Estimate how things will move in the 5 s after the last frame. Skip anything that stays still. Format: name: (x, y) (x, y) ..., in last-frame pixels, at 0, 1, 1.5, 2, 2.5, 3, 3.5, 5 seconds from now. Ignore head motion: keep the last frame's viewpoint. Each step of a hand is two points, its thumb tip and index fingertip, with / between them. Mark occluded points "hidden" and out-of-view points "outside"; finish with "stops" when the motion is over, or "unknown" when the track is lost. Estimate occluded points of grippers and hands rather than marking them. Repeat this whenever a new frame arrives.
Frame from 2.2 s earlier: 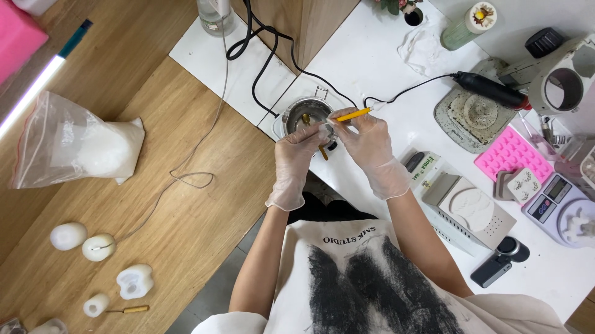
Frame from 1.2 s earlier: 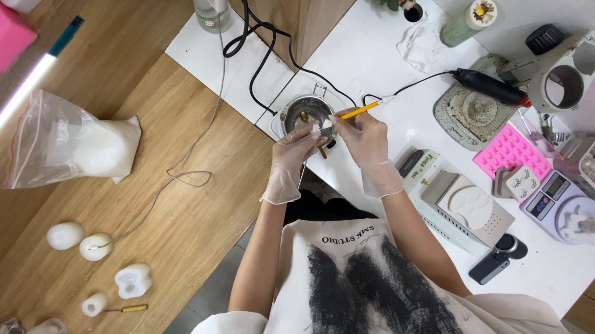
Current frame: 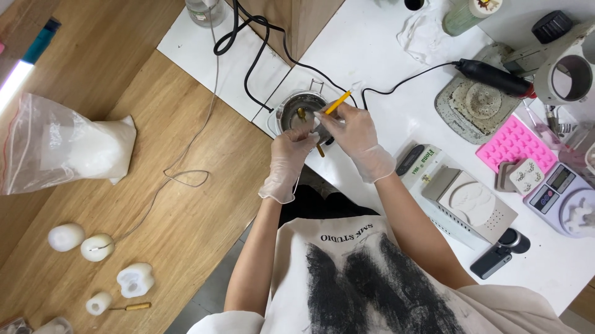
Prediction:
yellow sculpting tool with white tips: (337, 103) (344, 116) (356, 111) (357, 116) (356, 119) (351, 121) (355, 117) (350, 123)
small white wax figure: (313, 133) (307, 130) (304, 124) (304, 119) (309, 117) (308, 119) (305, 116) (308, 120)
left hand: (317, 138)/(314, 129) (311, 133)/(303, 121) (304, 126)/(301, 117) (301, 119)/(298, 111) (307, 116)/(304, 109) (307, 118)/(305, 112) (305, 117)/(302, 110) (305, 121)/(303, 115)
right hand: (319, 116)/(330, 113) (324, 125)/(327, 121) (329, 118)/(328, 114) (329, 123)/(329, 119) (330, 123)/(330, 117) (325, 125)/(326, 119) stops

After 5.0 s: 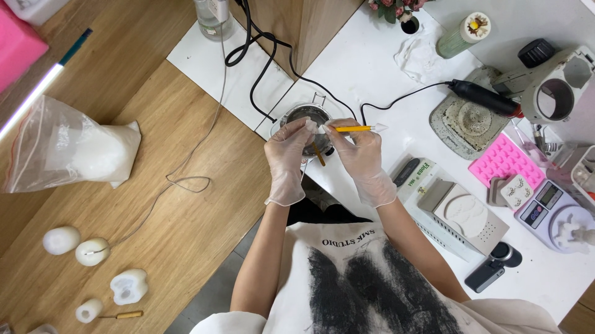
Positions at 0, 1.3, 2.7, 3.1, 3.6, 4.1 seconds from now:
yellow sculpting tool with white tips: (353, 129) (348, 133) (358, 132) (364, 129) stops
right hand: (329, 128)/(330, 125) (326, 139)/(326, 134) (332, 132)/(332, 127) (337, 129)/(335, 125) (341, 124)/(340, 123) (341, 124)/(339, 124)

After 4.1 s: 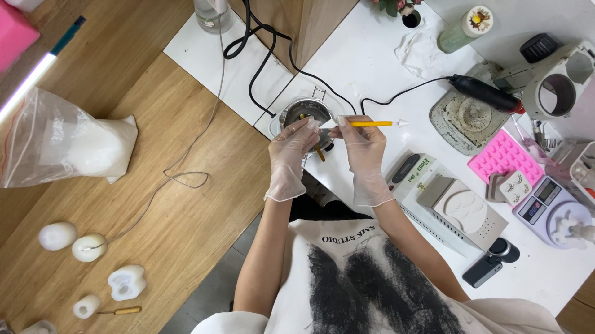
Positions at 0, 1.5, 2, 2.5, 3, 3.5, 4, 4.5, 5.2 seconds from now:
yellow sculpting tool with white tips: (367, 123) (354, 115) (342, 103) (346, 123) (348, 122) (343, 128) (352, 127) stops
right hand: (342, 120)/(340, 120) (330, 122)/(331, 119) (324, 115)/(330, 113) (327, 132)/(324, 125) (328, 130)/(326, 124) (325, 135)/(325, 128) (330, 129)/(329, 125) (328, 127)/(328, 123) (329, 132)/(327, 126)

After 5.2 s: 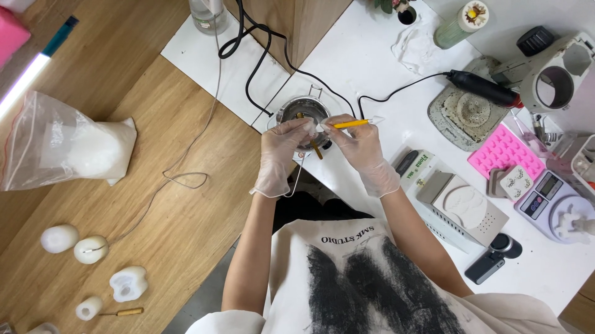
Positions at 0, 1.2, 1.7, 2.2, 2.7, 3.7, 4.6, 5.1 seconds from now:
yellow sculpting tool with white tips: (351, 123) (351, 125) (356, 119) (352, 118) (349, 123) (363, 114) (350, 122) (352, 122)
right hand: (328, 130)/(326, 124) (327, 129)/(326, 122) (331, 125)/(329, 121) (328, 124)/(326, 119) (327, 129)/(325, 122) (336, 119)/(335, 116) (328, 129)/(327, 121) (329, 125)/(329, 120)

